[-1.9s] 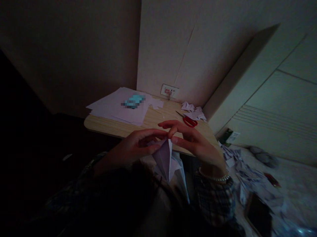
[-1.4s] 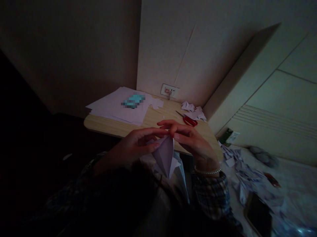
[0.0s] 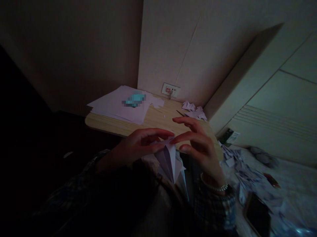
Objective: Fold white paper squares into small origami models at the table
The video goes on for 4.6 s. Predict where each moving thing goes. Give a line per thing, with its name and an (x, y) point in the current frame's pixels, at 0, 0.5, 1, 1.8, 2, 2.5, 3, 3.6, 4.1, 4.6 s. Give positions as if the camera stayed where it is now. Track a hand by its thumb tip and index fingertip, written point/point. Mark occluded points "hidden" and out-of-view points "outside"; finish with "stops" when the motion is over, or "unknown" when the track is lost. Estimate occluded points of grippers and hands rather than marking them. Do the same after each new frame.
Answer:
white folded origami paper: (169, 159) (171, 164) (165, 143) (164, 142) (166, 140) (166, 140) (166, 139) (166, 140) stops
left hand: (166, 145)/(172, 136) (168, 151)/(175, 142) (166, 144)/(165, 124) (163, 139)/(164, 137) (165, 146)/(165, 127) (165, 141)/(167, 133) (163, 141)/(166, 134) (166, 140)/(164, 135) stops
right hand: (177, 146)/(171, 145) (177, 147)/(169, 148) (174, 134)/(169, 139) (163, 141)/(169, 146) (167, 139)/(172, 144) (166, 138)/(172, 144) (167, 138)/(172, 144) (167, 139)/(170, 145) stops

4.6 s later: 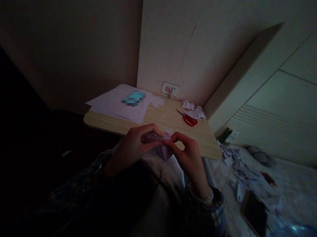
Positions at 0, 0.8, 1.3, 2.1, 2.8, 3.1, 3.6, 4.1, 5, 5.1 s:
white folded origami paper: (164, 144) (162, 133) (160, 131) (158, 129) (156, 125) (159, 130) stops
left hand: (164, 142)/(163, 138) (164, 132)/(156, 131) (161, 130)/(155, 130) (157, 129)/(151, 118) (157, 128)/(153, 121) (156, 132)/(155, 119) (158, 135)/(161, 135) (156, 134)/(159, 133) (159, 134)/(162, 132) (159, 134)/(161, 132)
right hand: (164, 140)/(170, 148) (166, 131)/(168, 138) (163, 134)/(168, 130) (162, 134)/(165, 139) (170, 132)/(171, 129) (164, 136)/(160, 136) (164, 137)/(161, 135) (170, 137)/(166, 136) (170, 137)/(170, 137) (172, 137)/(171, 138)

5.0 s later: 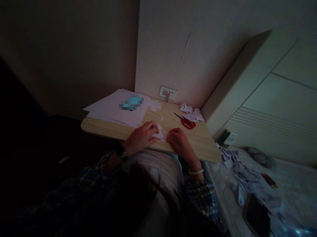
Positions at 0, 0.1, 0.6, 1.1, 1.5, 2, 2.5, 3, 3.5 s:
right hand: (168, 140)/(167, 140) (170, 139)/(169, 140) (170, 133)/(167, 135) (163, 133)/(162, 136) (162, 136)/(160, 137) (160, 137)/(159, 139) stops

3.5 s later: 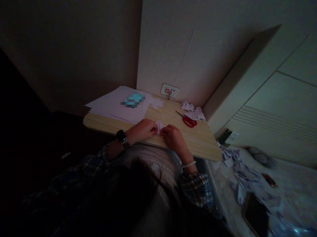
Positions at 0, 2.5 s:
right hand: (163, 133)/(159, 135) (166, 133)/(169, 137)

